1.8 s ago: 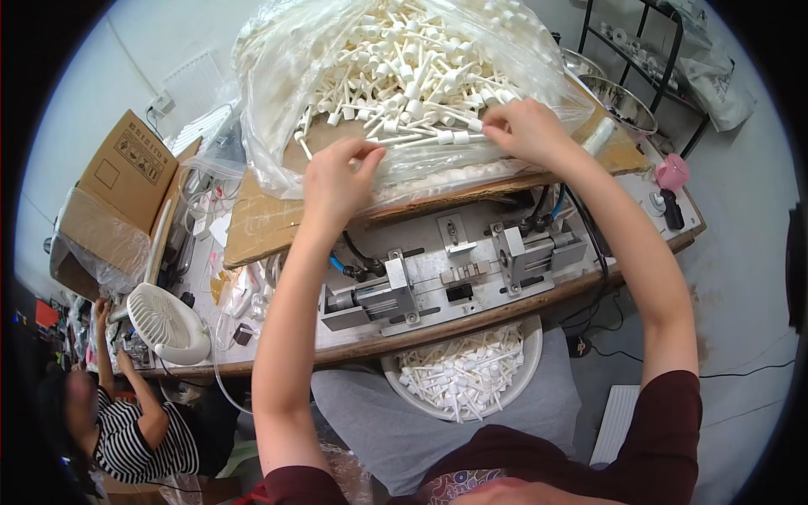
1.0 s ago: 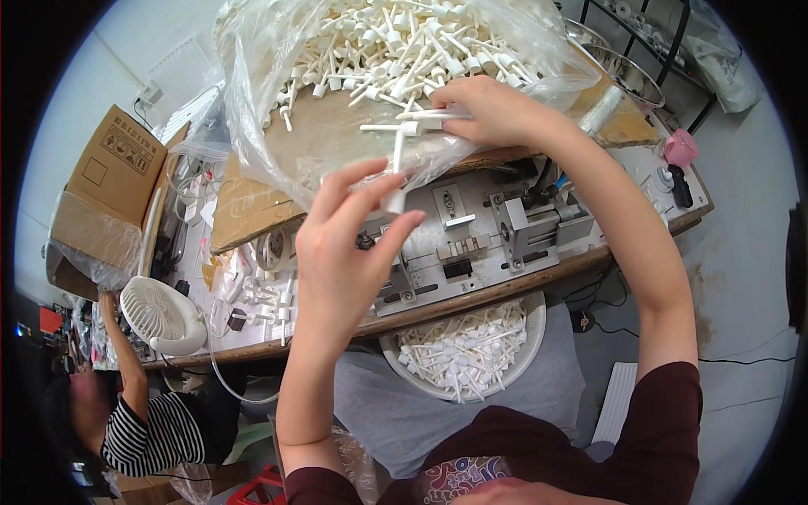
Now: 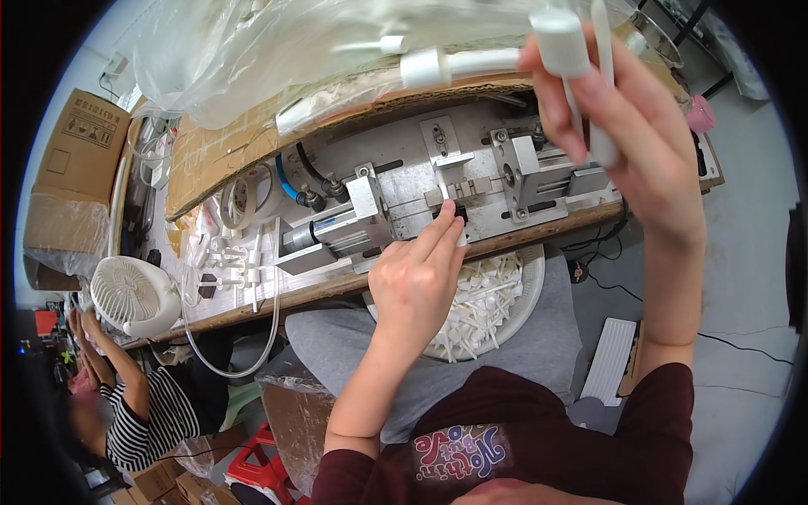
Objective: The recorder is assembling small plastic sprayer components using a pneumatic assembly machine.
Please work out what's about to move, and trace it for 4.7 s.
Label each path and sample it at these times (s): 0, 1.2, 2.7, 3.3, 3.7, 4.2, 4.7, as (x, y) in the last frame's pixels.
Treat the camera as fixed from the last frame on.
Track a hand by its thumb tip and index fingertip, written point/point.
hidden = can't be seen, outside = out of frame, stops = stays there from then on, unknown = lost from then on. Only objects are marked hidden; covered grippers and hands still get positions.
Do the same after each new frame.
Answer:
bunch of white sprayer stems: (574, 76) (556, 230) (543, 244) (517, 266) (533, 258) (542, 272) (523, 260)
white plastic sprayer stem with cap: hidden hidden (447, 198) (450, 251) hidden hidden hidden
white plastic sprayer stem with cap: hidden hidden hidden hidden (451, 214) (447, 197) (464, 243)
left hand: (456, 249)/(453, 225) (462, 252)/(460, 228) (460, 249)/(458, 224) (496, 307)/(498, 281) (456, 252)/(454, 242) (453, 249)/(450, 236) (447, 282)/(457, 261)
right hand: (590, 66)/(519, 61) (558, 233)/(529, 226) (522, 266)/(524, 230) (484, 298)/(488, 242) (532, 251)/(503, 266) (551, 256)/(516, 258) (539, 238)/(519, 247)

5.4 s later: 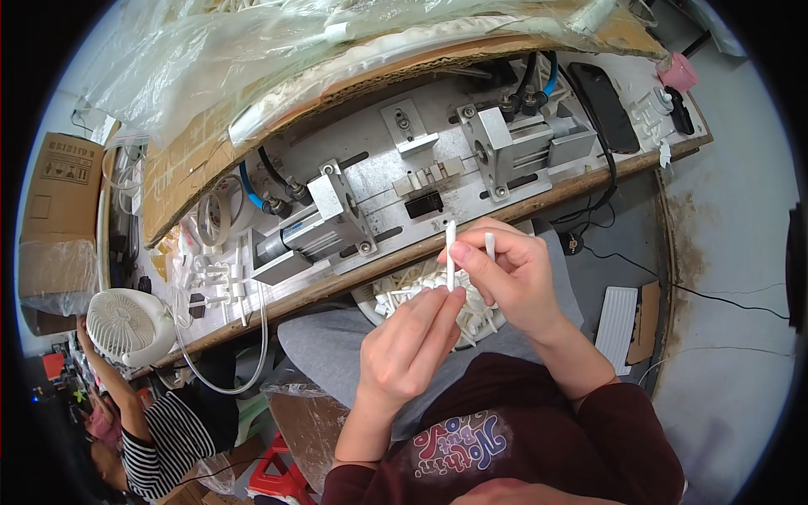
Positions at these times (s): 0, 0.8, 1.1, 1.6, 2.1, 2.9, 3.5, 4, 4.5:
large clear plastic bag of white parts: (278, 38) (278, 38) (278, 38) (278, 38) (278, 38) (312, 7) (297, 5) (310, 16) outside
white plastic sprayer stem with cap: (451, 259) (446, 271) (439, 288) (441, 234) (419, 185) hidden hidden hidden hidden
white plastic sprayer stem with cap: (328, 34) (328, 34) (328, 34) (328, 34) (328, 34) (328, 34) (328, 34) (328, 34) (292, 52)
left hand: (437, 316)/(454, 294) (437, 323)/(452, 304) (441, 333)/(444, 306) (448, 284)/(451, 256) (433, 240)/(431, 216) (357, 131)/(324, 57) (284, 106)/(288, 98) (282, 71)/(269, 70) (314, 57)/(301, 30)
right hand: (455, 252)/(445, 257) (451, 256)/(443, 254) (483, 228)/(451, 226) (468, 238)/(442, 207) (498, 251)/(484, 241) (361, 44)/(344, 36) (447, 37)/(435, 25) (483, 14)/(492, 17) outside

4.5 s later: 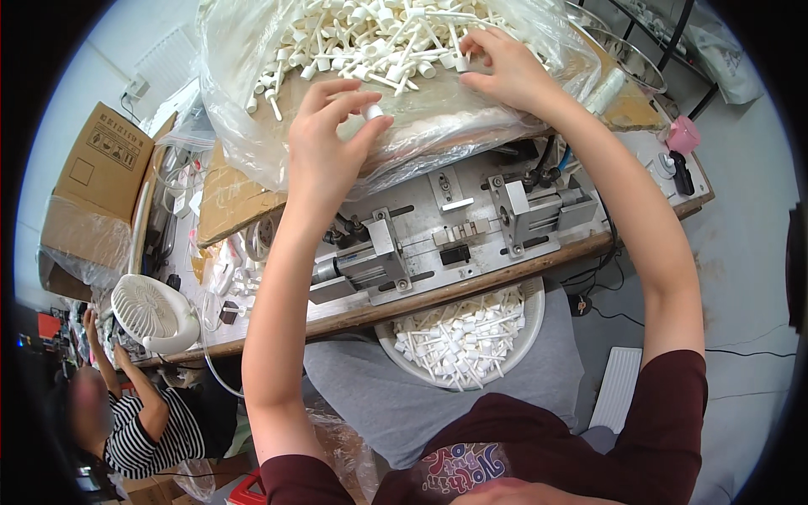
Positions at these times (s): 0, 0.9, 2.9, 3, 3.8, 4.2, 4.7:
round white basket of parts: (461, 335) (461, 335) (470, 334) (468, 335) (466, 339) (465, 319) (453, 307)
white plastic sprayer stem with cap: (370, 112) (452, 236) hidden hidden hidden hidden hidden
white plastic sprayer stem with cap: (460, 56) (466, 103) (441, 327) (437, 324) hidden hidden hidden
left hand: (387, 121)/(378, 95) (463, 282)/(461, 263) (387, 318)/(376, 307) (386, 316)/(376, 305) (381, 329)/(375, 307) (374, 319)/(369, 300) (359, 317)/(346, 291)
right hand: (465, 70)/(466, 54) (468, 107)/(476, 96) (454, 360)/(440, 353) (453, 357)/(438, 349) (454, 354)/(430, 332) (462, 387)/(448, 368) (450, 382)/(440, 370)

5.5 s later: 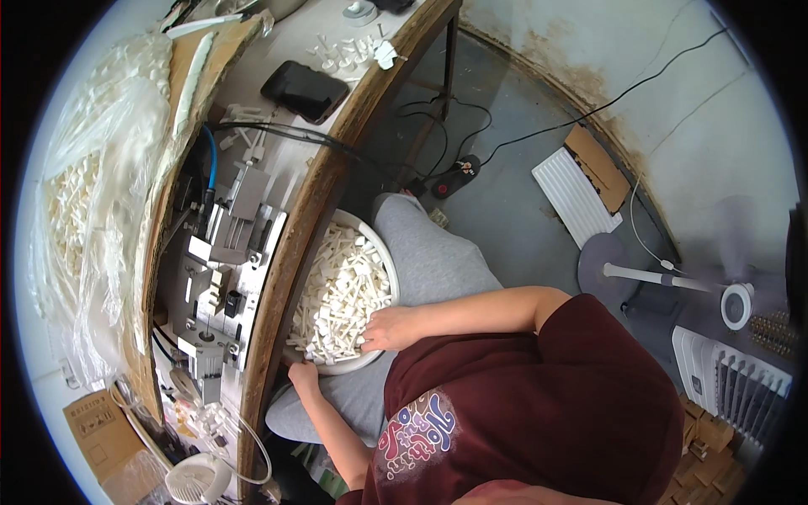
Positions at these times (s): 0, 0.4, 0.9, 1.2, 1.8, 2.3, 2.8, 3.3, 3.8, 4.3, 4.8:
large clear plastic bag of white parts: (95, 208) (95, 208) (95, 208) (95, 208) (102, 211) (105, 222) (111, 246) (112, 239) (96, 277) stops
round white basket of parts: (341, 293) (342, 295) (276, 350) stops
left hand: (305, 357)/(302, 361) (315, 365)/(296, 356) outside outside (104, 257)/(54, 262) (139, 314)/(133, 286) (178, 370)/(168, 351) (176, 374)/(166, 365) (148, 374)/(142, 361) (137, 235)/(112, 226) (136, 255)/(130, 259)
right hand: (379, 346)/(371, 346) (366, 355)/(353, 353) outside (327, 502)/(289, 502) (117, 198)/(77, 180) (175, 169)/(155, 181) (219, 152)/(204, 160) (258, 115)/(232, 117) (164, 172)/(156, 173) (105, 166)/(111, 135) (119, 234)/(118, 200)

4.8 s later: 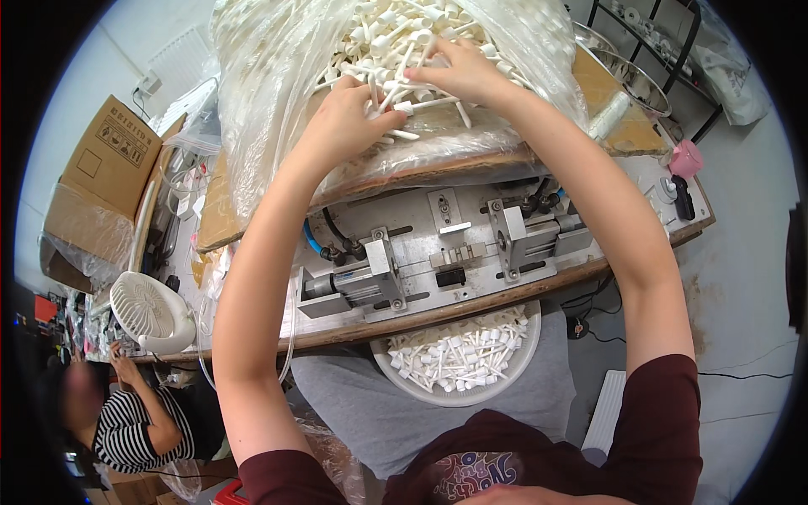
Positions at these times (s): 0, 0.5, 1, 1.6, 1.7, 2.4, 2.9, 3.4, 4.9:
white plastic sprayer stem with cap: hidden (371, 138) (373, 137) (453, 268) (451, 262) (449, 257) hidden hidden hidden
white plastic sprayer stem with cap: hidden (474, 107) (473, 123) (484, 133) (489, 135) (514, 199) (452, 266) (451, 255) hidden
white plastic sprayer stem with cap: hidden hidden hidden (350, 146) (350, 146) (350, 146) (351, 142) (348, 150) (455, 279)
white plastic sprayer stem with cap: hidden hidden hidden hidden (460, 124) (460, 124) (460, 124) (460, 124) (477, 262)
left hand: (406, 117)/(380, 106) (355, 146)/(343, 115) (385, 163)/(379, 136) (459, 308)/(459, 288) (459, 304)/(459, 284) (460, 305)/(458, 283) (348, 145)/(337, 122) (344, 168)/(341, 144) (403, 227)/(403, 200)
right hand: (406, 80)/(425, 59) (478, 108)/(474, 83) (479, 131)/(482, 122) (492, 142)/(475, 126) (495, 145)/(477, 127) (514, 242)/(506, 207) (475, 308)/(463, 289) (472, 307)/(460, 286) (485, 295)/(484, 272)

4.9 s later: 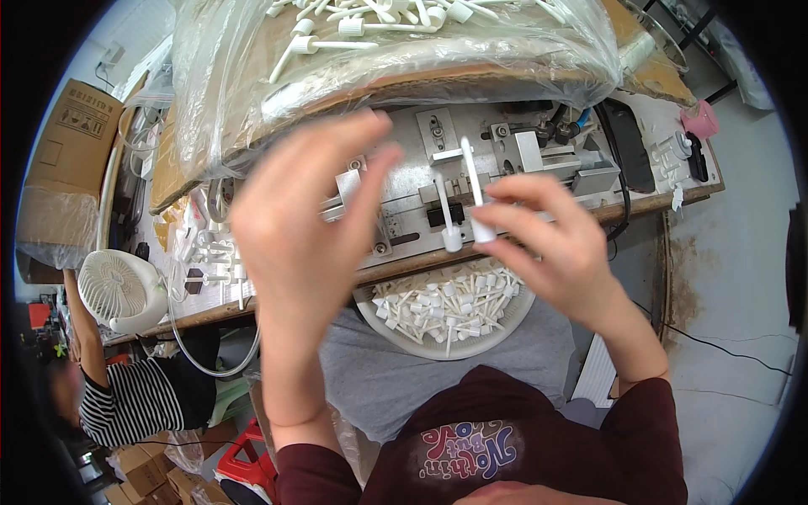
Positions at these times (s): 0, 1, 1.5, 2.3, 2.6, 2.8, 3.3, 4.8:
white plastic sprayer stem with cap: (477, 199) (445, 221) hidden hidden hidden hidden hidden hidden
white plastic sprayer stem with cap: (324, 45) (291, 62) (431, 224) (440, 192) (441, 202) (445, 222) hidden hidden
bunch of white sprayer stems: hidden hidden (433, 3) (494, 17) (477, 289) (495, 305) (538, 239) (533, 275)
left hand: (379, 155)/(377, 119) (266, 83)/(253, 55) (437, 267)/(442, 229) (450, 252)/(449, 226) (449, 252)/(469, 234) (457, 275)/(462, 233) (452, 251)/(453, 225) (464, 269)/(468, 232)
right hand: (486, 242)/(486, 213) (457, 84)/(456, 54) (445, 8)/outside (499, 34)/(473, 5) (466, 247)/(440, 216) (474, 275)/(463, 244) (547, 221)/(507, 249) (546, 242)/(519, 250)

